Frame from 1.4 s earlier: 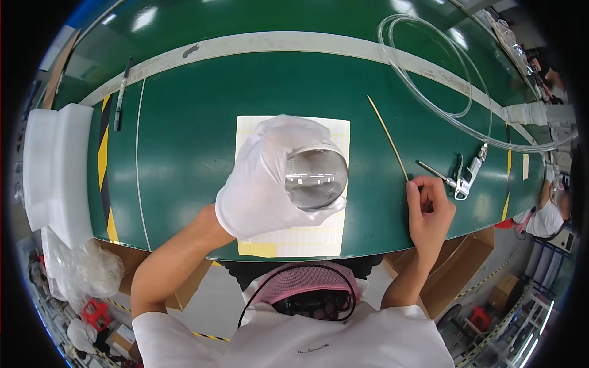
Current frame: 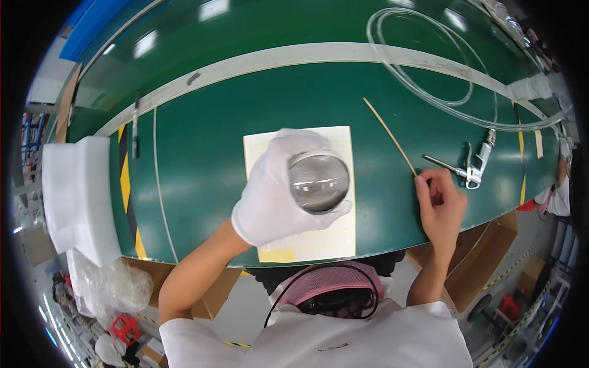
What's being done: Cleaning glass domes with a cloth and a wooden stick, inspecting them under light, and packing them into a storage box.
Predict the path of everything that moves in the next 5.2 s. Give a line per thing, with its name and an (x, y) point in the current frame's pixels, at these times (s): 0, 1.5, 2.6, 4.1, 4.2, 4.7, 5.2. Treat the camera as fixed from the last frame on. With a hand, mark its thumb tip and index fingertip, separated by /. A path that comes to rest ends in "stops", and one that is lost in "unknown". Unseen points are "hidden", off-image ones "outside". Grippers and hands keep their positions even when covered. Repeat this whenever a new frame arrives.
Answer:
glass dome globe: (318, 182) (317, 177) (315, 179) (302, 189) (302, 191) (299, 193) (306, 191)
metal air blow gun: (474, 168) (474, 168) (474, 169) (500, 191) (500, 205) stops
left hand: (341, 205)/(324, 149) (342, 203)/(324, 148) (341, 208)/(320, 142) (332, 213)/(313, 147) (332, 214)/(313, 147) (334, 217)/(317, 145) (336, 217)/(318, 144)
right hand: (422, 178)/(426, 179) (422, 177)/(426, 179) (464, 181)/(470, 156) (496, 183)/(509, 184) (476, 191)/(488, 184) (462, 191)/(466, 185) (464, 190)/(466, 184)

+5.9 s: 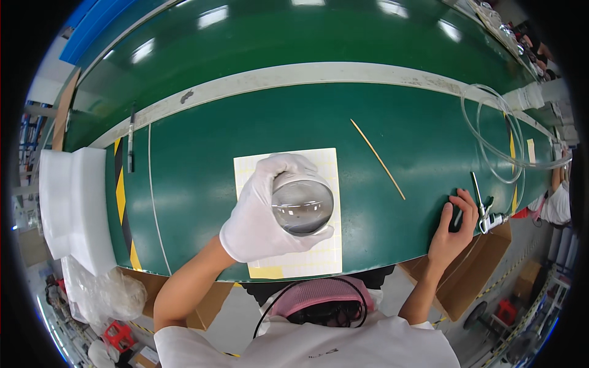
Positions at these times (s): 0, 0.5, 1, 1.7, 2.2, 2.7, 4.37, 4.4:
glass dome globe: (302, 205) (324, 184) (313, 179) (320, 180) (320, 180) (320, 180) (301, 191) (300, 191)
small white foam holder block: hidden hidden hidden hidden hidden (103, 239) (203, 165) (203, 165)
large white foam tray sheet: (57, 202) (57, 202) (57, 202) (57, 202) (60, 201) (77, 173) (69, 154) (69, 154)
left hand: (321, 232)/(303, 166) (328, 228)/(308, 168) (321, 227)/(299, 164) (59, 190)/(56, 201) (43, 198)/(54, 194) (74, 216)/(78, 205) (328, 215)/(308, 169) (328, 216)/(308, 169)

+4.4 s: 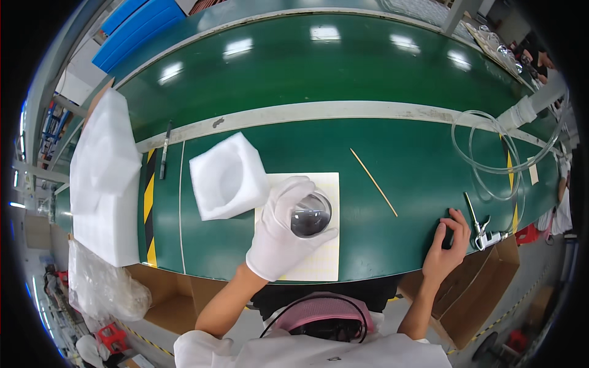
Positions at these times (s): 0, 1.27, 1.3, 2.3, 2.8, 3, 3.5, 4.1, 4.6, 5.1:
glass dome globe: (309, 213) (314, 223) (313, 224) (316, 227) (319, 226) (320, 222) (322, 224) (321, 227) stops
left hand: (329, 228)/(311, 184) (329, 236)/(316, 190) (329, 235)/(315, 190) (328, 238)/(315, 189) (328, 242)/(317, 192) stops

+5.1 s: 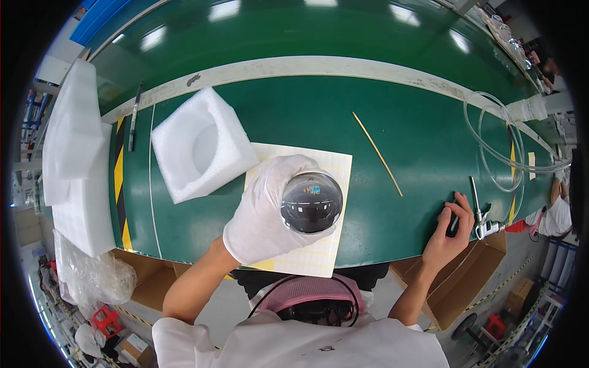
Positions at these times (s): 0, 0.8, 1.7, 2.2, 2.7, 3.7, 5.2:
glass dome globe: (311, 201) (316, 284) (318, 290) (350, 262) (315, 257) (196, 139) (207, 141)
left hand: (328, 222)/(314, 170) (332, 304)/(335, 256) (328, 308)/(327, 271) (347, 283)/(334, 248) (319, 271)/(296, 236) (200, 161)/(197, 106) (211, 166)/(203, 111)
right hand: (450, 209)/(449, 205) (433, 244)/(416, 236) (347, 297)/(308, 257) (373, 240)/(331, 239) (352, 235)/(301, 246) (310, 238)/(306, 234) (252, 171)/(229, 93)

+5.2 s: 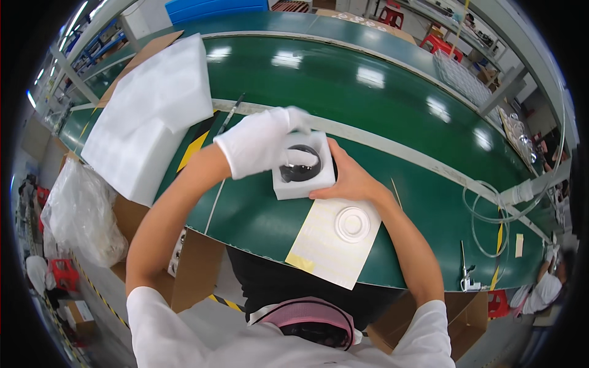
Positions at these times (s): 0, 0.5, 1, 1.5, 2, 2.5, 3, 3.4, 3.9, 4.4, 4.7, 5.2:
glass dome globe: (300, 163) (172, 225) (172, 294) (177, 326) (193, 267) (215, 252) (211, 258) hidden hidden hidden hidden hidden
small white foam holder block: (302, 167) (160, 236) (187, 337) (180, 317) (194, 267) (215, 252) (212, 258) hidden hidden hidden hidden hidden
white plastic ring base: (352, 224) (352, 224) (352, 224) (352, 224) (352, 224) hidden hidden hidden (362, 225) (364, 211) (390, 228) (521, 260)
cardboard box of packed domes: (179, 271) (179, 271) (164, 243) (175, 245) (213, 262) (233, 262) (226, 264) (178, 288) (248, 293) hidden hidden hidden
left hand: (299, 179)/(306, 143) (180, 237)/(171, 227) (197, 335)/(181, 344) (194, 321)/(171, 324) (199, 271)/(186, 266) (206, 257)/(202, 254) (252, 257)/(237, 254) (242, 269)/(240, 257) (315, 193)/(317, 197) (361, 164)/(361, 166) (361, 171)/(361, 174) (359, 168)/(358, 172)
right hand: (313, 197)/(314, 139) (209, 244)/(185, 183) (199, 260)/(199, 259) (221, 272)/(224, 271) (253, 288)/(248, 287) (233, 236)/(226, 196) (248, 253)/(244, 208) (252, 262)/(239, 239) (341, 243)/(338, 214) (343, 238)/(347, 205) (370, 247)/(384, 222) (519, 266)/(529, 267)

